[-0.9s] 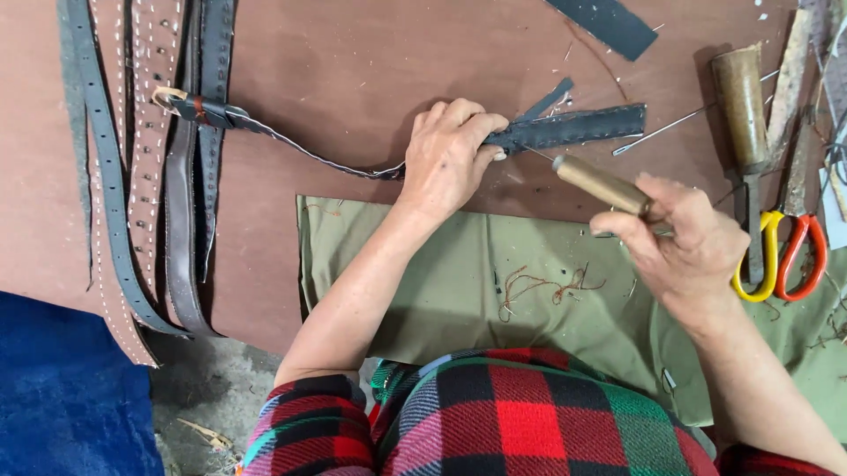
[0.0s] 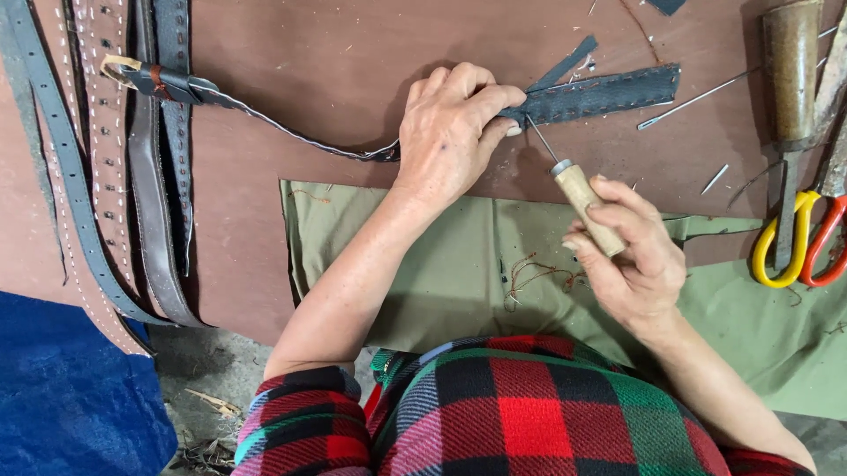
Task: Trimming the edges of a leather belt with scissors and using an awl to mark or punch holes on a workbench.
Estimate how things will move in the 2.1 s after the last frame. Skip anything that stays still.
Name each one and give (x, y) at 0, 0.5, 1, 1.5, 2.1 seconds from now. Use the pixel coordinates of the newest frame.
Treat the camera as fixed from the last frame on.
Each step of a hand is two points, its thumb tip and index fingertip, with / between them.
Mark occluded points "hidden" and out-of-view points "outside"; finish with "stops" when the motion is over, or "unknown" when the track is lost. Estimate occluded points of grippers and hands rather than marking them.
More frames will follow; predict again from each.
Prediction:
wooden-handled awl: (578, 193) (647, 142) (630, 147) (627, 146) (629, 97)
left hand: (510, 124)/(516, 98) (508, 124)/(516, 99) (509, 123)/(516, 100) (510, 124)/(516, 99) (538, 126)/(535, 65)
right hand: (573, 237)/(594, 215) (699, 154)/(690, 140) (671, 163)/(670, 145) (669, 161)/(668, 142) (617, 105)/(655, 72)

